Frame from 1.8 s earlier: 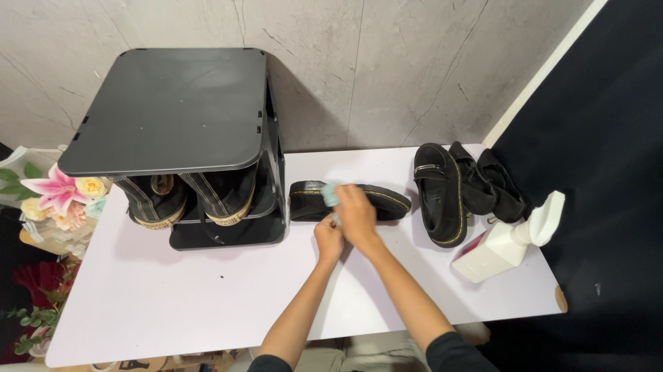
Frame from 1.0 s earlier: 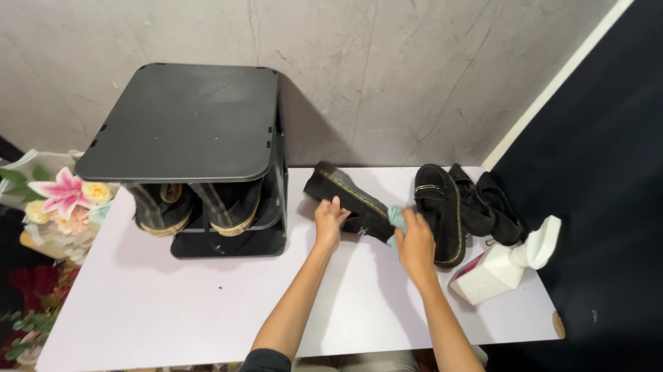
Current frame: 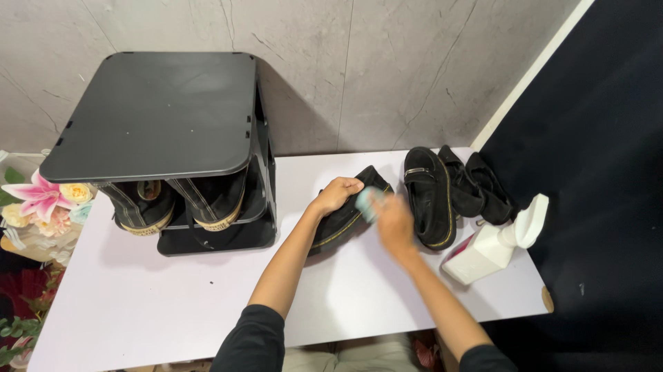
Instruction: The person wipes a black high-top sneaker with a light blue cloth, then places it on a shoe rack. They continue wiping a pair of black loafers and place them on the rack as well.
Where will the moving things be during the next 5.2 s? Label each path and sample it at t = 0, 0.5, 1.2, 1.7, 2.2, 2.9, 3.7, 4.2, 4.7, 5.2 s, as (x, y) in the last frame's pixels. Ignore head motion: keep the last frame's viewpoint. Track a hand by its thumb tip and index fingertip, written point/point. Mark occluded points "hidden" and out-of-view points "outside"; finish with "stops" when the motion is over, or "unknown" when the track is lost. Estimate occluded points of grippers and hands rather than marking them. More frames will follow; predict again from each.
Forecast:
black loafer with yellow stitching: (348, 211) (348, 212) (346, 212) (347, 210) (336, 205) (339, 198) (331, 204) (326, 203) (349, 175) (361, 165)
light blue cloth: (369, 203) (379, 198) (366, 207) (340, 228) (358, 204) (304, 226) (365, 181) (392, 188) (408, 184) (383, 193)
left hand: (361, 187)/(361, 195) (363, 190)/(364, 196) (362, 186)/(364, 193) (364, 186)/(363, 194) (332, 188)/(336, 183) (306, 229)/(285, 191) (318, 217)/(310, 201) (364, 170)/(352, 170) (364, 140)/(359, 140) (351, 167)/(355, 169)
right hand: (382, 206)/(371, 194) (382, 220)/(374, 201) (369, 235)/(356, 212) (360, 238)/(346, 216) (366, 217)/(359, 194) (324, 231)/(304, 215) (379, 196)/(365, 174) (399, 203)/(397, 182) (413, 194)/(421, 168) (393, 200)/(376, 176)

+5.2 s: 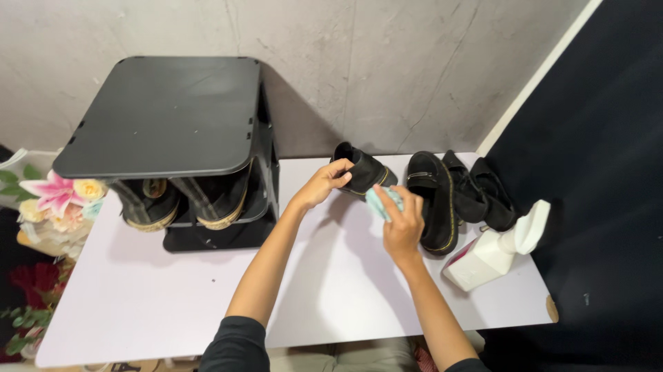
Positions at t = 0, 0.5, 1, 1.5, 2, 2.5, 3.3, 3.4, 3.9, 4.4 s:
black loafer with yellow stitching: (363, 173) (337, 197) (327, 200) (334, 199) (346, 210) (345, 203) (334, 206) (336, 207) (334, 206) (338, 210)
light blue cloth: (382, 200) (377, 209) (346, 241) (327, 236) (368, 192) (321, 230) (374, 160) (371, 154) (354, 186) (366, 166)
left hand: (352, 174)/(356, 176) (324, 179)/(326, 188) (327, 231)/(320, 219) (324, 211)/(322, 219) (324, 217)/(330, 220) (308, 209)/(314, 210) (307, 219)/(315, 217) (308, 220)/(315, 217) (308, 219)/(315, 220) (335, 208)/(326, 219)
right hand: (393, 208)/(375, 183) (386, 215)/(370, 206) (350, 241)/(339, 235) (334, 240)/(322, 236) (380, 200)/(366, 178) (341, 236)/(319, 227) (383, 170)/(373, 151) (380, 163)/(372, 142) (366, 190)/(358, 177) (370, 161)/(364, 144)

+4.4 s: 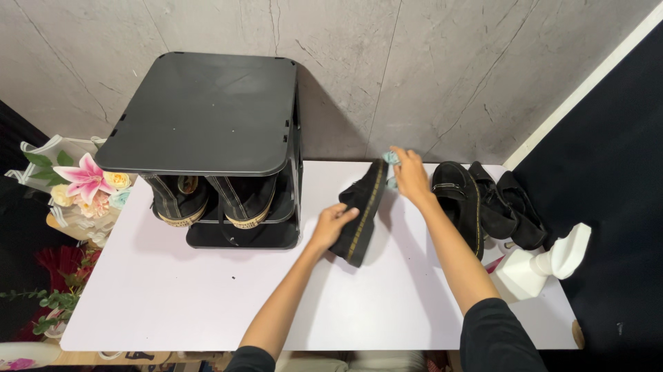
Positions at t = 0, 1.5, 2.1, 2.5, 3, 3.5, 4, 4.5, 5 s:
black loafer with yellow stitching: (360, 212) (372, 182) (367, 182) (370, 185) (353, 200) (350, 203) (349, 204) (363, 222) (360, 221)
light blue cloth: (392, 168) (375, 223) (363, 241) (370, 238) (413, 211) (386, 182) (383, 192) (394, 201) (398, 240)
left hand: (358, 209)/(347, 220) (365, 189)/(363, 193) (362, 191)/(362, 190) (365, 197)/(362, 196) (347, 210)/(347, 210) (368, 193)/(343, 185) (366, 193)/(347, 200) (372, 211)/(356, 209) (368, 215)/(370, 215)
right hand: (396, 164)/(391, 145) (384, 238)/(372, 215) (373, 248)/(361, 228) (381, 251)/(370, 224) (419, 213)/(417, 192) (400, 191)/(392, 171) (398, 202)/(387, 187) (405, 200)/(392, 184) (414, 240)/(395, 231)

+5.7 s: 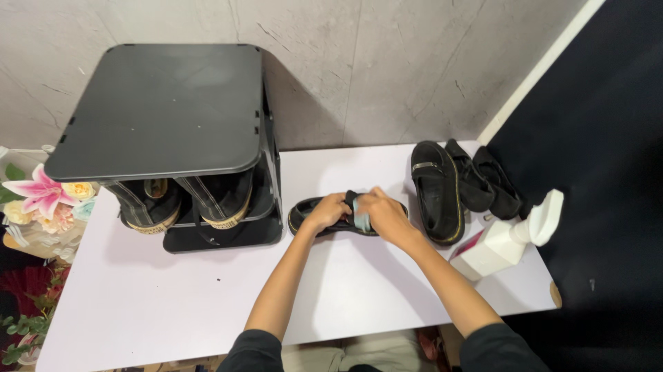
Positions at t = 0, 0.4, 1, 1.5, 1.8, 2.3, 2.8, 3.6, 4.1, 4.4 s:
black loafer with yellow stitching: (347, 215) (346, 213) (349, 213) (347, 212) (349, 214) (347, 210) (348, 213) (358, 203) stops
light blue cloth: (362, 215) (370, 226) (388, 234) (393, 223) (370, 224) (370, 221) (380, 225) (384, 232) (366, 230) (349, 228)
left hand: (349, 209)/(355, 207) (350, 208)/(355, 208) (350, 206)/(352, 209) (350, 205)/(353, 208) (350, 205)/(350, 208) (347, 202)/(352, 205) (365, 201)/(351, 211) (351, 200)/(360, 193) stops
right hand: (379, 210)/(361, 211) (383, 216)/(364, 222) (405, 233)/(383, 232) (400, 236)/(388, 225) (376, 235)/(364, 225) (369, 234)/(362, 225) (388, 242)/(372, 229) (399, 244)/(384, 225) (366, 242)/(359, 234) (361, 241)/(349, 221)

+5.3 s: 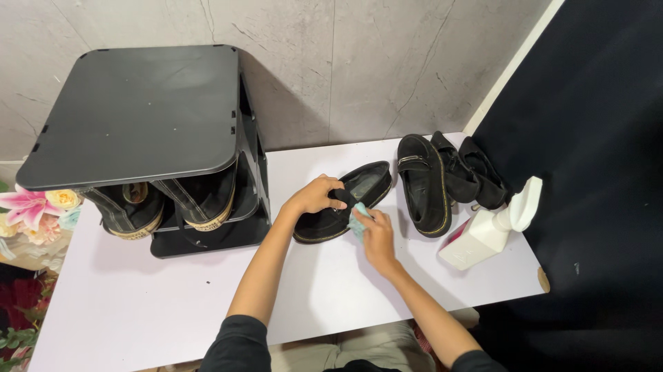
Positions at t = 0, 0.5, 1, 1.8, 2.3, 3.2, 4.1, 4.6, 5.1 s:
black loafer with yellow stitching: (343, 202) (342, 205) (346, 205) (331, 208) (308, 255) (241, 304) (182, 255) (176, 246) (178, 236)
light blue cloth: (358, 218) (343, 244) (379, 232) (387, 236) stops
left hand: (343, 208)/(342, 196) (344, 210)/(343, 195) (342, 213)/(354, 197) (336, 227)/(327, 227) (318, 274)/(294, 271) (244, 350)/(224, 312) (196, 292)/(165, 265) (190, 272)/(159, 249) (189, 251)/(157, 232)
right hand: (374, 229)/(356, 208) (356, 250)/(341, 236) (387, 242)/(376, 226) (369, 209)/(379, 202) (326, 281)/(340, 273) (281, 329)/(276, 331) (206, 294)/(216, 249) (196, 272)/(205, 238) (192, 255)/(206, 222)

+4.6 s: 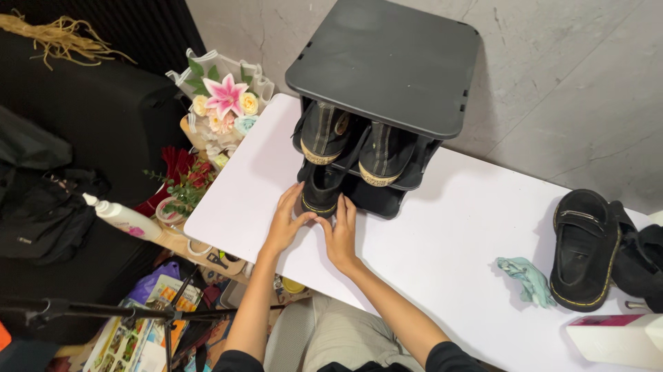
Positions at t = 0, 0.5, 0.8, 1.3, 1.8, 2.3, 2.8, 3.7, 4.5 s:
light blue cloth: (525, 279) (525, 279) (525, 279) (525, 279) (525, 279) (543, 291) (477, 256) (527, 227) (474, 238)
black loafer with yellow stitching: (583, 249) (583, 249) (583, 249) (583, 249) (583, 249) (575, 247) (535, 219) (504, 222) (505, 219)
left hand: (316, 214)/(301, 183) (321, 197)/(304, 168) (320, 196)/(303, 169) (366, 230)/(350, 211) (510, 263)/(508, 246) (574, 265)/(569, 255) (522, 214)/(522, 208) (481, 223)/(480, 225) (476, 219)/(477, 226)
right hand: (319, 218)/(339, 193) (320, 201)/(343, 180) (321, 201)/(343, 178) (395, 240)/(403, 219) (543, 273)/(587, 274) (523, 292)/(543, 289) (459, 262)/(485, 250) (499, 225)/(510, 221) (462, 253)/(467, 231)

